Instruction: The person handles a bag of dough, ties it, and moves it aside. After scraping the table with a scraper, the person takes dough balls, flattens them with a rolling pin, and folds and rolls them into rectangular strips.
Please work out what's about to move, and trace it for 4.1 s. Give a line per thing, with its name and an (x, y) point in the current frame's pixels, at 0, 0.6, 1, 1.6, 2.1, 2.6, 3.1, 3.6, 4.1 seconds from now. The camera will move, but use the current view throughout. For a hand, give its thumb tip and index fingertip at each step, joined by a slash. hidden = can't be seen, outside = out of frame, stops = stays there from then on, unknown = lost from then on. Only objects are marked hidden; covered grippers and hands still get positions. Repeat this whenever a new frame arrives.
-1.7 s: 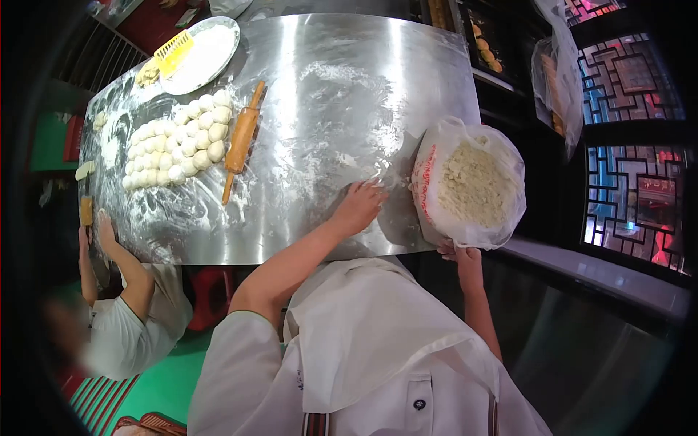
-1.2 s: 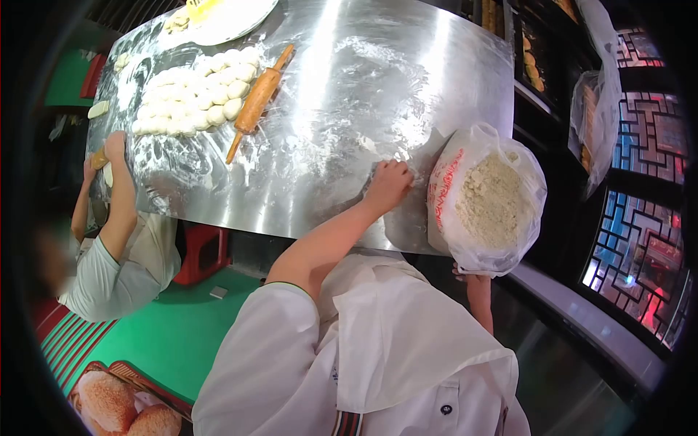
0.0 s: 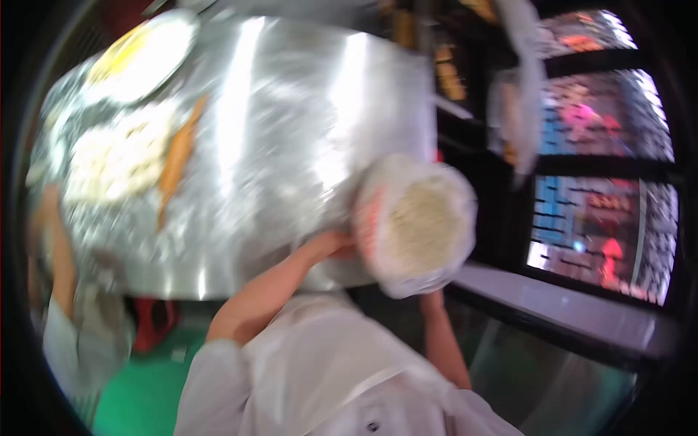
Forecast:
plastic bag of crumbly dough: (416, 225) (401, 230) (356, 201) (361, 201) (367, 202) (361, 199) (364, 198) (377, 203) (363, 198)
left hand: (352, 237)/(354, 243) (356, 197)/(367, 198) (328, 179)/(346, 177) (309, 173)/(335, 169) (330, 171)/(344, 168) (342, 175)/(349, 171) (338, 143)/(339, 140) (303, 185)/(302, 182) (328, 259)/(321, 230)
right hand: (431, 272)/(425, 262) (435, 236)/(428, 229) (407, 209)/(399, 203) (410, 190)/(406, 183) (424, 186)/(415, 183) (395, 168)/(405, 150) (392, 134)/(385, 126) (411, 203)/(415, 192) (435, 230)/(427, 236)

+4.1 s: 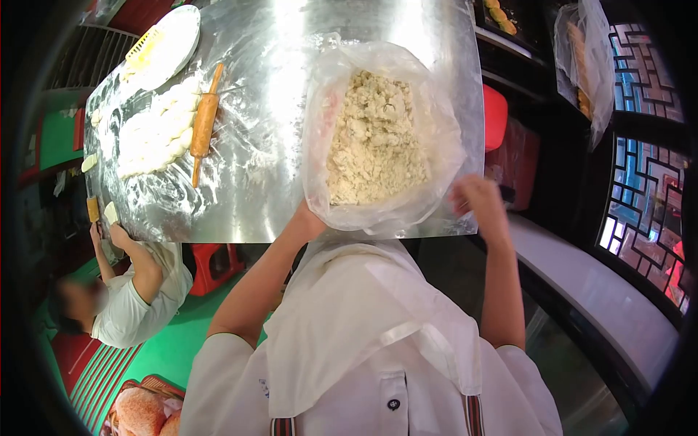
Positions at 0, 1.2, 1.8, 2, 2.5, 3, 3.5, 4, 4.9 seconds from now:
plastic bag of crumbly dough: (381, 140) (374, 133) (360, 148) (356, 152) (363, 147) (375, 144) (379, 151) (374, 157) (473, 208)
left hand: (341, 208)/(333, 177) (330, 202)/(347, 204) (312, 250)/(321, 256) (312, 255)/(324, 261) (313, 247)/(324, 259) (259, 186)/(274, 211) (332, 58)/(327, 38) outside (422, 38)/(444, 54)
right hand: (466, 178)/(457, 186) (449, 181)/(440, 182) (357, 160)/(352, 150) (358, 127)/(367, 107) (387, 153)/(371, 141) (399, 153)/(388, 139) (391, 155)/(395, 146) (434, 228)/(407, 202) (602, 133)/(596, 168)

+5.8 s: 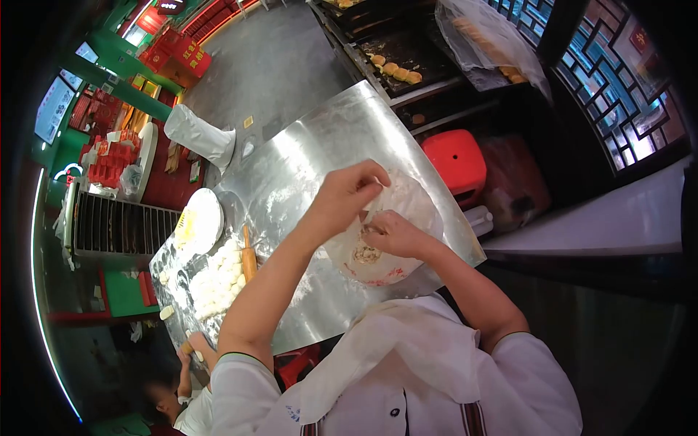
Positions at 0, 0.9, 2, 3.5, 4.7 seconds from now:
plastic bag of crumbly dough: (384, 232) (382, 243) (385, 228) (376, 228) (475, 140)
left hand: (380, 196)/(386, 189) (340, 192)/(350, 196) (361, 210)/(366, 209) (313, 241)/(310, 230) (349, 241)/(329, 206)
right hand: (362, 225)/(360, 222) (377, 226)/(371, 220) (365, 221)/(372, 219) (365, 229)/(351, 218) (470, 109)/(467, 107)

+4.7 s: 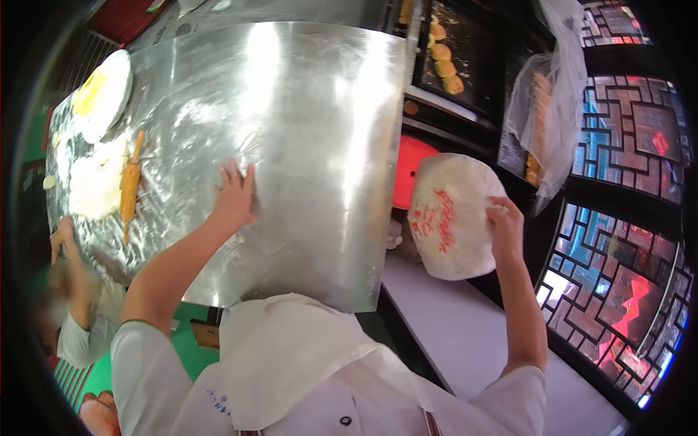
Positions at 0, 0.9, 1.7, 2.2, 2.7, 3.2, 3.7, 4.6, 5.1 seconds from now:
plastic bag of crumbly dough: (456, 216) (418, 174) (423, 179) stops
yellow slotted plastic scraper: (89, 92) (89, 92) (89, 92) (88, 93) (60, 142) (159, 237) (376, 276) (186, 74) (357, 133)
left hand: (251, 222)/(249, 166) (253, 218)/(249, 165) (115, 207)/(111, 196) (84, 115)/(81, 112) (54, 162)/(55, 161) (122, 228)/(124, 223) (151, 257)/(145, 254) (152, 258)/(145, 253) (120, 238)/(114, 235)
right hand: (488, 213)/(487, 204) (410, 156)/(415, 145) (192, 226)/(187, 175) (199, 209)/(194, 170) (197, 218)/(190, 169) (171, 255)/(183, 243) (373, 279)/(379, 277) (188, 81)/(196, 79) (340, 132)/(346, 129)

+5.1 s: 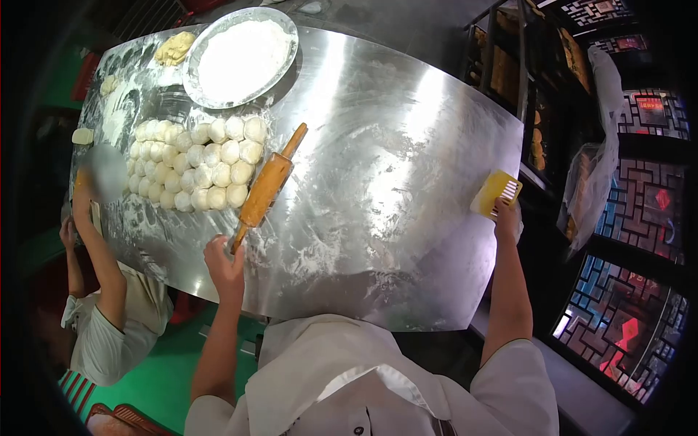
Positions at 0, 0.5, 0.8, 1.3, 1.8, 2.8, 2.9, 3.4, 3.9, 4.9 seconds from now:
wooden rolling pin: (266, 190) (255, 206) (237, 252) (226, 254) (225, 249) (238, 245) (235, 246) (221, 251) (208, 252) (279, 175)
yellow slotted plastic scraper: (496, 195) (384, 164) (447, 197) (459, 262) (376, 242) (430, 329) (402, 315) (311, 270) (291, 173) (279, 54)
left hand: (242, 248)/(232, 242) (245, 250)/(242, 258) (228, 292)/(227, 297) (216, 294)/(214, 299) (212, 289)/(209, 294) (216, 284)/(212, 284) (212, 285)/(210, 287) (198, 293)/(197, 291) (189, 294)/(186, 291) (249, 265)/(244, 256)
right hand: (493, 194)/(494, 192) (390, 179)/(389, 173) (447, 204)/(448, 202) (455, 262)/(456, 257) (376, 259)/(375, 253) (426, 335)/(426, 330) (401, 325)/(401, 321) (303, 286)/(305, 282) (276, 194)/(275, 195) (241, 248)/(249, 231)

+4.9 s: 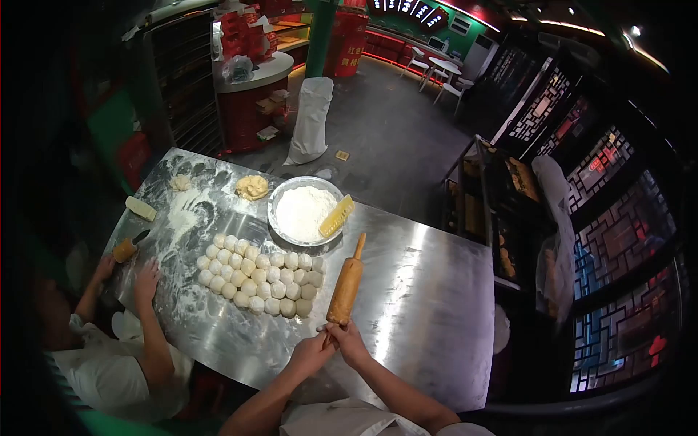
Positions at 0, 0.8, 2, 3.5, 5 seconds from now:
wooden rolling pin: (345, 291) (426, 328) (426, 326) (425, 325) (390, 371)
white dough ball: hidden hidden hidden (335, 322) (391, 362)
left hand: (331, 340)/(323, 338) (434, 330)/(422, 324) (306, 255)/(304, 243) (335, 331)/(336, 314) (368, 351)/(370, 330)
right hand: (328, 327)/(330, 320) (431, 361)/(432, 361) (430, 354)/(433, 354) (429, 353)/(433, 355) (408, 375)/(413, 371)

